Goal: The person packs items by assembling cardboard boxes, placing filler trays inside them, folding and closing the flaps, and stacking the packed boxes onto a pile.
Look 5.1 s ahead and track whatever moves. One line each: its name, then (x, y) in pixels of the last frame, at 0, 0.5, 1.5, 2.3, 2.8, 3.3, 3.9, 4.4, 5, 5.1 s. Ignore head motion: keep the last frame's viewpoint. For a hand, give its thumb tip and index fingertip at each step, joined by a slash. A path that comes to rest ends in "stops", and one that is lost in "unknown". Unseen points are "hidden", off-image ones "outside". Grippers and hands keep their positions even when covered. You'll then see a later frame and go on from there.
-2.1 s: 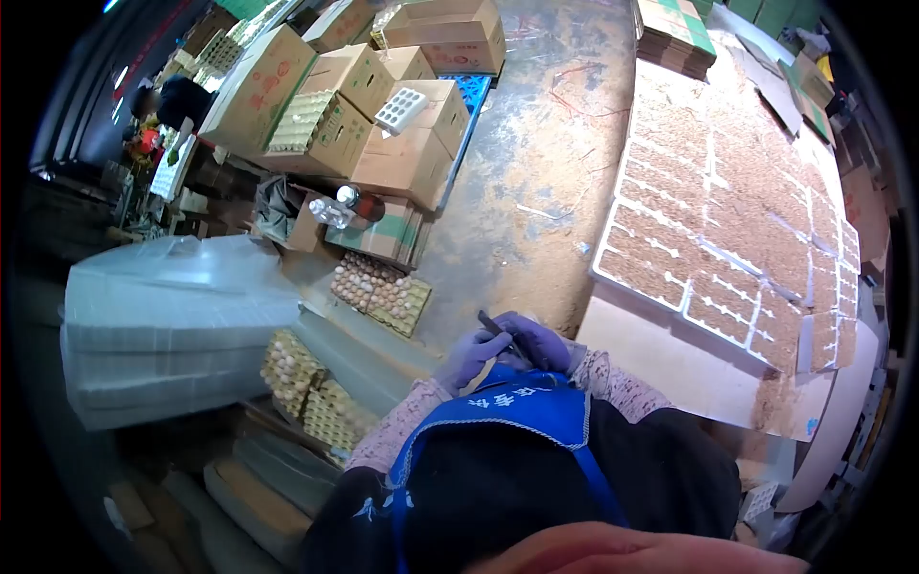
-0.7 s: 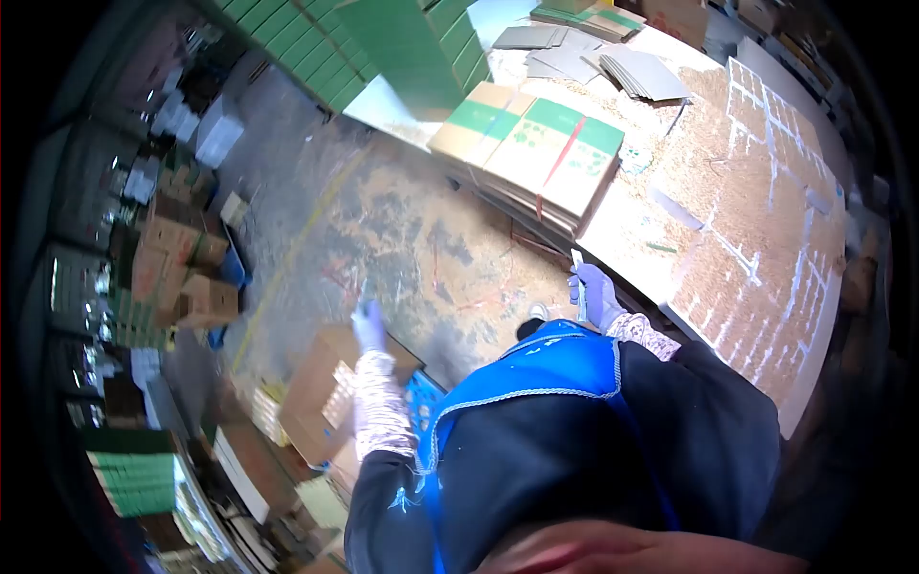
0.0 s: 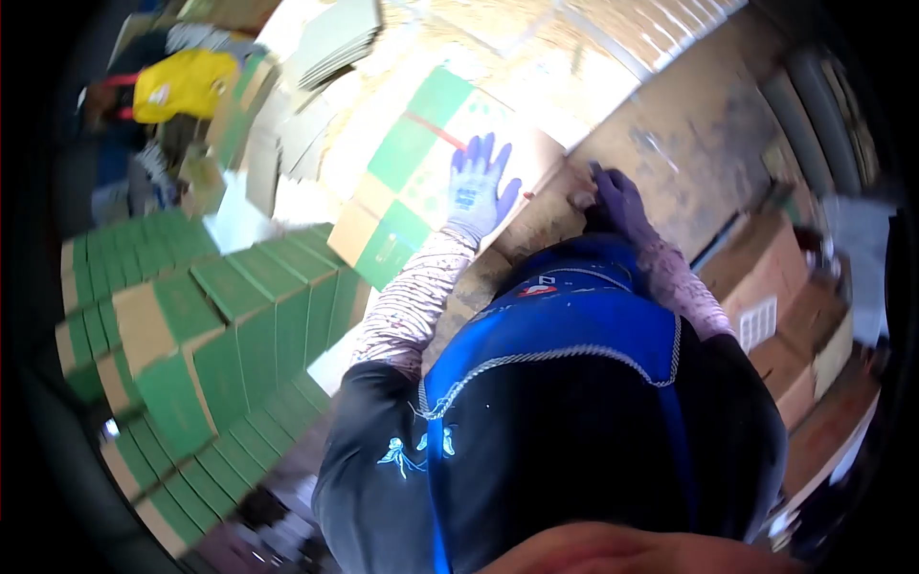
small utility knife: (597, 175) (534, 220) hidden (649, 320) hidden hidden hidden hidden hidden hidden
red plastic strap: (439, 132) (439, 132) (455, 264) (502, 245) (584, 329) hidden hidden hidden hidden hidden
red plastic strap: (566, 211) (546, 211) (548, 251) (600, 296) hidden hidden hidden hidden hidden hidden
green and brown cardboard box: (428, 172) (428, 172) (428, 172) (428, 172) (428, 172) (428, 172) (428, 172) (421, 219) (342, 202) (359, 206)
left hand: (515, 182)/(506, 145) (467, 235)/(465, 204) (476, 297)/(480, 303) (539, 275)/(534, 277) (653, 362)/(653, 354) (557, 343)/(541, 325) (430, 364)/(410, 360) (417, 318)/(389, 319) (266, 317)/(276, 306) (317, 264)/(319, 264)
right hand: (594, 178)/(589, 186) (525, 236)/(524, 243) (565, 279)/(562, 283) (642, 336)/(637, 320) (733, 312)/(723, 312) (772, 342)/(778, 347) (626, 221)/(624, 195) (514, 185)/(531, 131) (357, 92)/(352, 47) (328, 159)/(284, 100)

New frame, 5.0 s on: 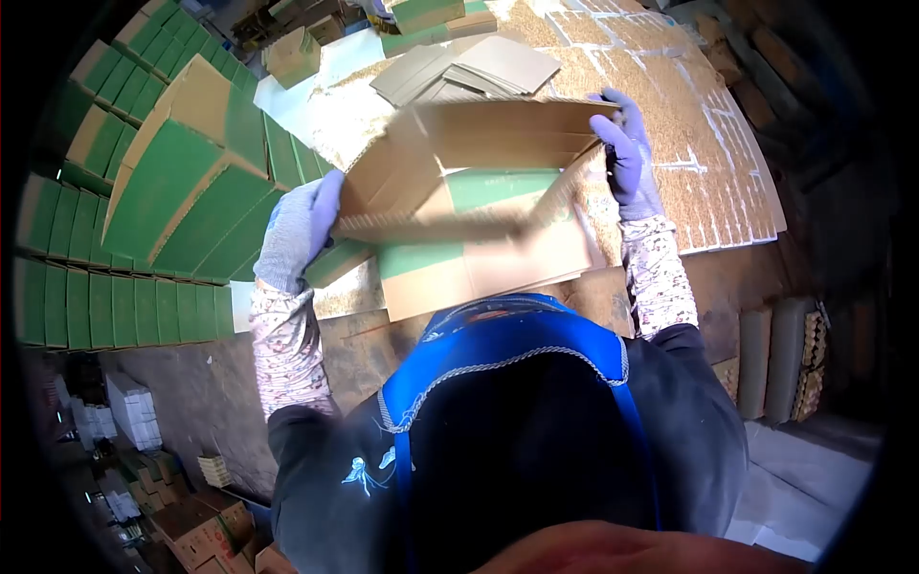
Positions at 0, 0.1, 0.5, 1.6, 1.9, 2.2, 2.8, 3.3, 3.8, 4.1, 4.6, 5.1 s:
green and brown cardboard box: (467, 169) (467, 183) (478, 198) (476, 180) (474, 202) (478, 218) (480, 174) (471, 200) (486, 190) (486, 190) (486, 190) (477, 176)
white foam tray with filler: (606, 133) (606, 133) (606, 133) (611, 123) (571, 101) (474, 145) (493, 171) stops
small colorful card: hidden hidden hidden hidden hidden hidden hidden (597, 202) (595, 195) (603, 187) (504, 80) hidden
gray cardboard sheet: hidden hidden (501, 61) (501, 61) (501, 61) (501, 61) (501, 61) (501, 61) (478, 67) (495, 66) (493, 34) (472, 142)
left hand: (348, 187)/(352, 189) (432, 190)/(418, 192) (441, 190)/(422, 151) (420, 195)/(411, 163) (422, 181)/(408, 160) (402, 172)/(422, 165) (519, 208)/(512, 184) (525, 241)/(521, 227) (446, 83)/(464, 65) (480, 75)/(491, 66) (493, 18)/(494, 12) (492, 169)/(497, 156)
right hand: (584, 123)/(592, 96) (508, 135)/(527, 76) (551, 199)/(525, 166) (644, 140)/(655, 141) (650, 117)/(640, 97) (534, 112)/(540, 85) (590, 145)/(588, 138) (604, 205)/(608, 188) (604, 194)/(607, 193) (610, 193)/(607, 200) (547, 99)/(542, 85) (565, 98)/(557, 108)

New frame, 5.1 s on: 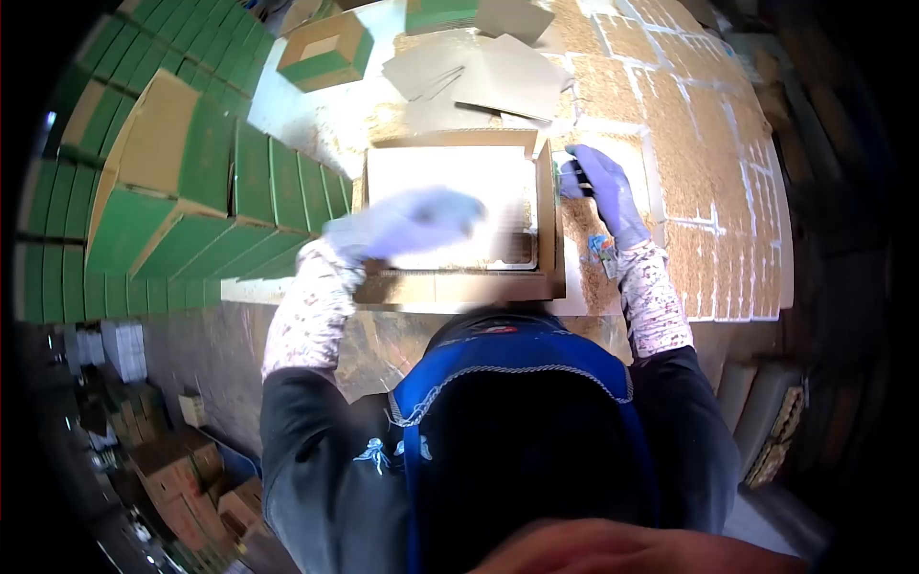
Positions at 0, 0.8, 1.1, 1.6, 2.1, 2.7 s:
green and brown cardboard box: (457, 220) (404, 195) (231, 46) (126, 149) stops
green and brown cardboard box: (492, 281) (492, 281) (492, 281) (492, 281) (464, 233) (460, 201)
left hand: (458, 242)/(471, 219) (331, 224)/(325, 189) (114, 260)/(106, 253) (159, 272)/(134, 279) (323, 284)/(301, 261) (436, 306)/(442, 234)
right hand: (576, 150)/(564, 159) (474, 190)/(492, 150) (253, 43)/(281, 9) (243, 124)/(282, 122) (593, 255)/(606, 233) (482, 171)/(501, 132)

